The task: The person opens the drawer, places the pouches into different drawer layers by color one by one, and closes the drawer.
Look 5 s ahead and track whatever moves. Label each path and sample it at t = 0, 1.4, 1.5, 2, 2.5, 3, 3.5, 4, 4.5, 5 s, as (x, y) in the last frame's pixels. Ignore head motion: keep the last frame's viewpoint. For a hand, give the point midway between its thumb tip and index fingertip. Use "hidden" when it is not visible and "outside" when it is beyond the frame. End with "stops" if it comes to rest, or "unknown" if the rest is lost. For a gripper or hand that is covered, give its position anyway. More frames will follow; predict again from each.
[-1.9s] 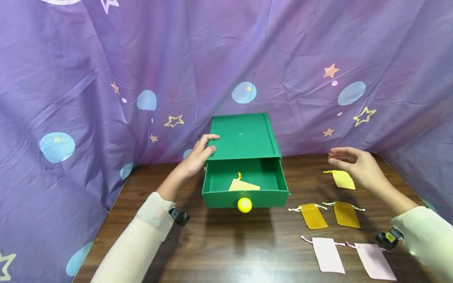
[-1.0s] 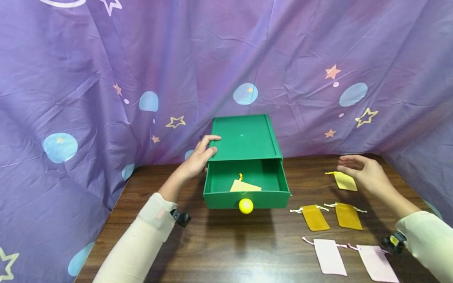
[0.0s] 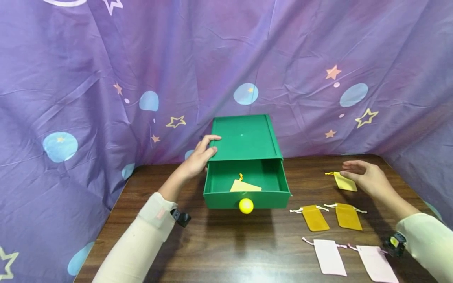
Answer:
light yellow drawstring pouch: (345, 182) (345, 182) (345, 182) (345, 182) (343, 181) (343, 182) (342, 181) (341, 178) (339, 175) (334, 169)
right hand: (344, 168) (346, 172) (346, 172) (345, 174) (346, 176) (345, 178) (346, 177) (345, 174) (343, 170) (338, 165)

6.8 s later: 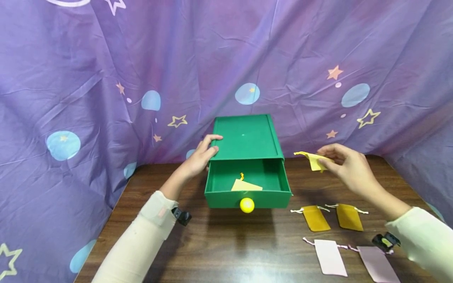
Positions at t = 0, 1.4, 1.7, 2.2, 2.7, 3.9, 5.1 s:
light yellow drawstring pouch: (317, 162) (294, 159) (283, 165) (269, 172) (268, 185) stops
right hand: (322, 157) (298, 154) (286, 159) (273, 166) (270, 169) (266, 190) (255, 206)

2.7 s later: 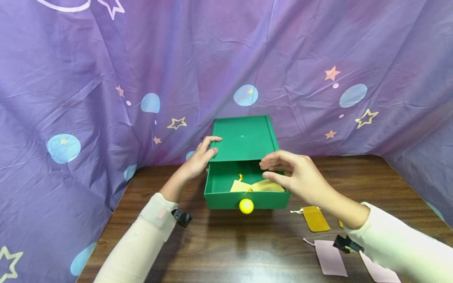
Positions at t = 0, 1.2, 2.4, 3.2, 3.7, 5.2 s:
green drawer with yellow knob: (247, 194) (247, 194) (247, 194) (247, 193) (247, 188) (246, 179)
right hand: (268, 169) (264, 190) (254, 207) (253, 204) (252, 200) (252, 188)

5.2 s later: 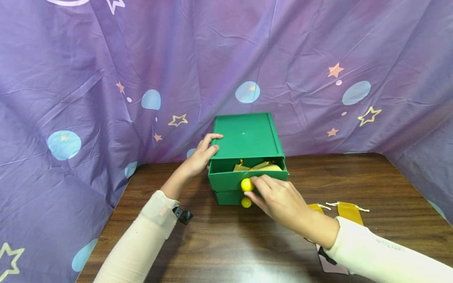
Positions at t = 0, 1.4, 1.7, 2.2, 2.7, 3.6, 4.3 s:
green drawer with yellow knob: (248, 177) (247, 170) stops
right hand: (254, 186) (253, 176) (253, 175) (253, 173) (252, 172) (256, 180) (252, 190)

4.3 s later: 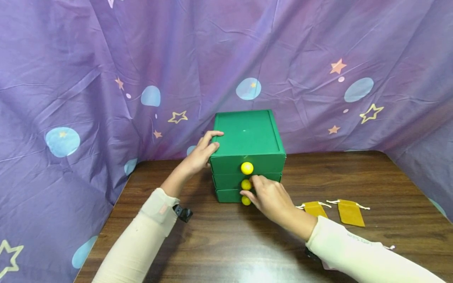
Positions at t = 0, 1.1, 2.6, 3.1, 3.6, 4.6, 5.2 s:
green drawer with yellow knob: (247, 182) (247, 182) (247, 187) (247, 188) (247, 189) (247, 192) (247, 196)
right hand: (253, 188) (254, 190) (254, 195) (254, 196) (254, 197) (254, 202) (255, 207)

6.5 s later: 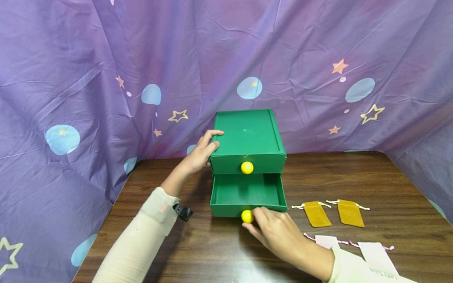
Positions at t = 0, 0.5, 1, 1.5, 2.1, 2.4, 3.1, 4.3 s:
right hand: (255, 221) (254, 219) (270, 217) (289, 210) (308, 205) (315, 202) (326, 202) (325, 207)

